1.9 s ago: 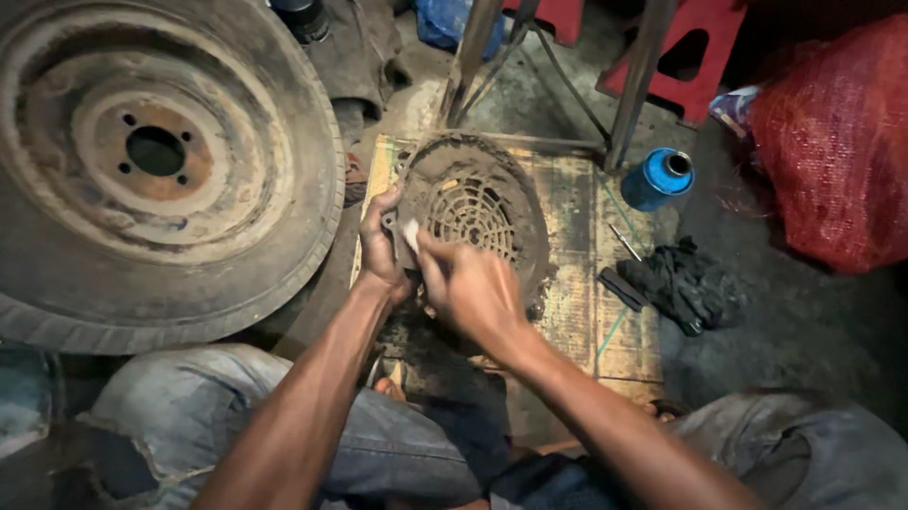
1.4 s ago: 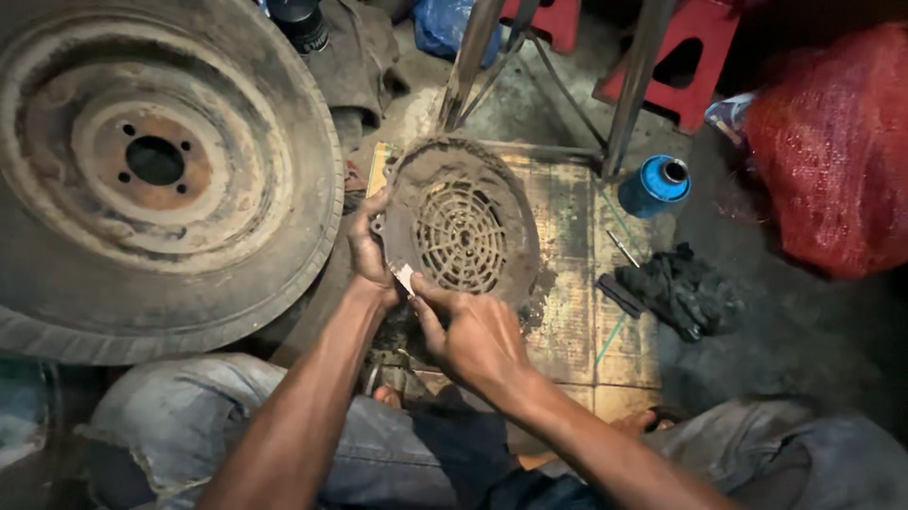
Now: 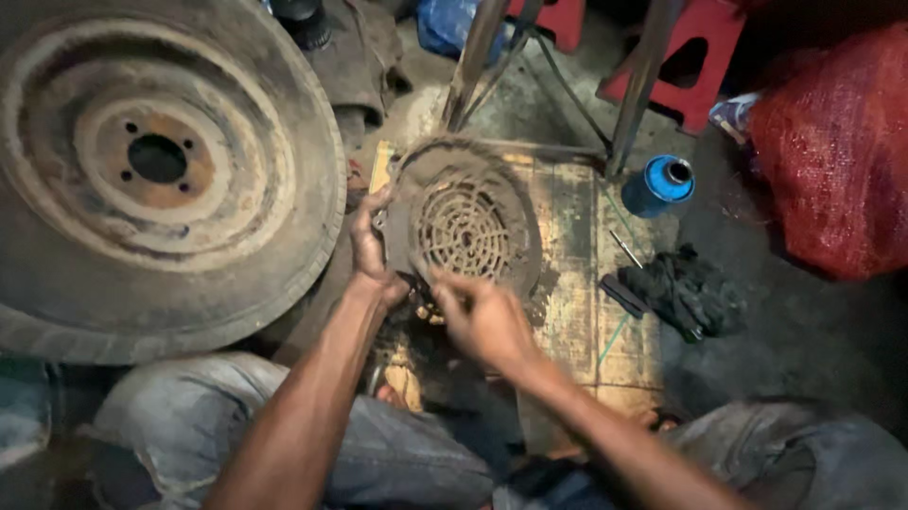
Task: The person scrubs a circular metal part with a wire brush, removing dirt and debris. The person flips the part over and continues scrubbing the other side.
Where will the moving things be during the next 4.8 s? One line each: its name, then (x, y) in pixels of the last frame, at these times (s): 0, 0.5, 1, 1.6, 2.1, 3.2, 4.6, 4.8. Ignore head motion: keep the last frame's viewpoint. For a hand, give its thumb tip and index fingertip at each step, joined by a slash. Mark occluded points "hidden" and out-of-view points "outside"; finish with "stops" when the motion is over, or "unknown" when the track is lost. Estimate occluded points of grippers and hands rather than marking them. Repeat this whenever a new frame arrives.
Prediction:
round grimy fan cover with grille: (463, 227) (480, 236) stops
small flat metal scraper blade: (423, 269) (441, 231) (433, 261) (436, 284) (440, 304) (463, 314) (463, 331) (442, 300)
left hand: (381, 196)/(409, 185) (402, 198)/(438, 197) (400, 203)/(435, 190) (413, 205)/(444, 205) (395, 202)/(426, 201) (414, 206)/(439, 205) (409, 204)/(445, 201) (411, 205)/(447, 200)
right hand: (446, 297)/(439, 277) (451, 248)/(446, 237) (440, 277)/(437, 268) (460, 239)/(456, 248) (445, 308)/(438, 304) (468, 322)/(469, 313) (469, 331)/(472, 345) (455, 310)/(461, 327)

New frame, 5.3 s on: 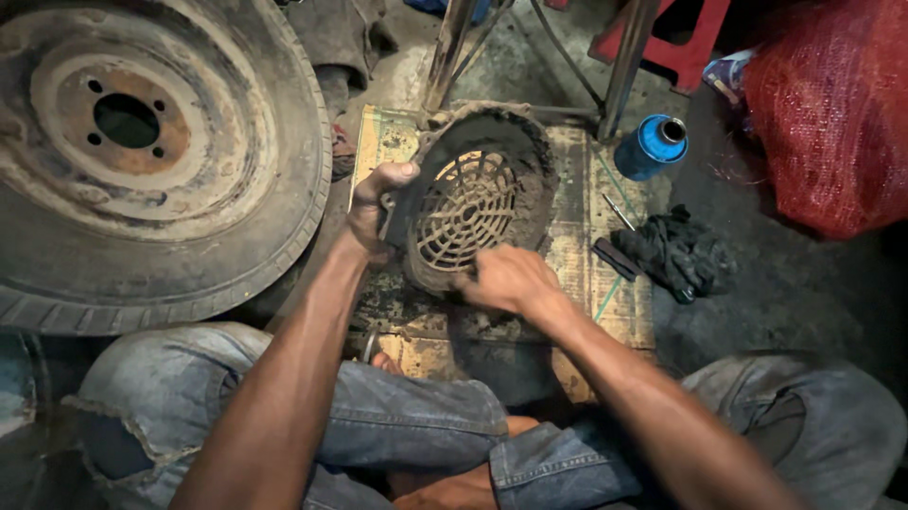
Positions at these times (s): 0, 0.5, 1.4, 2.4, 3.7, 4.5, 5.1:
round grimy fan cover with grille: (471, 203) (472, 201) (477, 206) (465, 202) (448, 188) (444, 195) (462, 207)
small flat metal scraper blade: hidden hidden hidden (504, 263) (447, 285) (421, 254) (407, 245)
left hand: (408, 162)/(434, 171) (410, 168)/(444, 173) (432, 168)/(466, 182) (415, 140)/(443, 137) (382, 131)/(422, 129) (362, 144)/(391, 134) (376, 157)/(415, 149)
right hand: (457, 279)/(488, 278) (446, 273)/(485, 257) (475, 266)/(505, 255) (509, 273)/(515, 253) (449, 289)/(462, 279) (429, 260)/(442, 266) (418, 264)/(418, 237)

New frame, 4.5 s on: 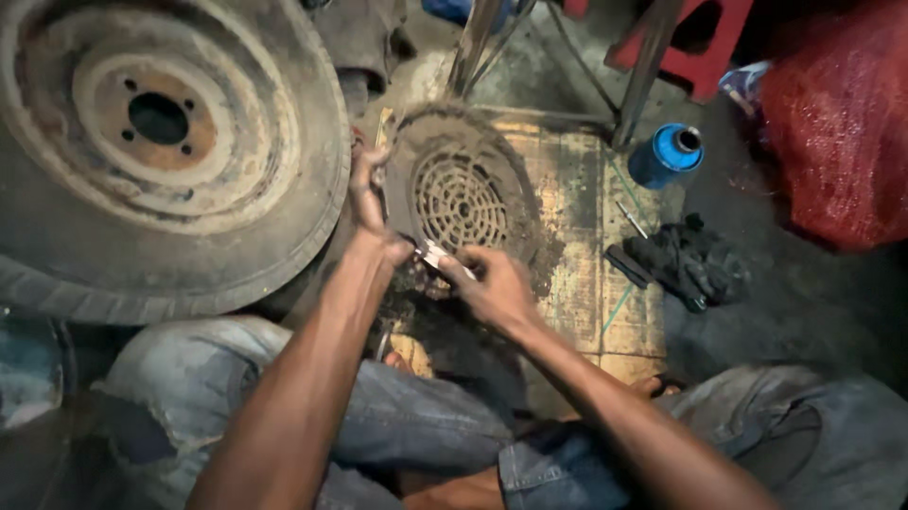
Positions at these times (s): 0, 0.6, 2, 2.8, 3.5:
round grimy fan cover with grille: (460, 198) (477, 211) (510, 238) (507, 248) (503, 248)
small flat metal scraper blade: (436, 256) (422, 246) (431, 221) (463, 190) (455, 210)
left hand: (382, 146)/(410, 138) (395, 159)/(433, 154) (421, 178)/(457, 204) (433, 182)/(466, 182) (430, 183)/(467, 187)
right hand: (443, 262)/(456, 269) (432, 265)/(433, 240) (444, 228)/(430, 228) (472, 199)/(466, 190) (470, 222)/(468, 222)

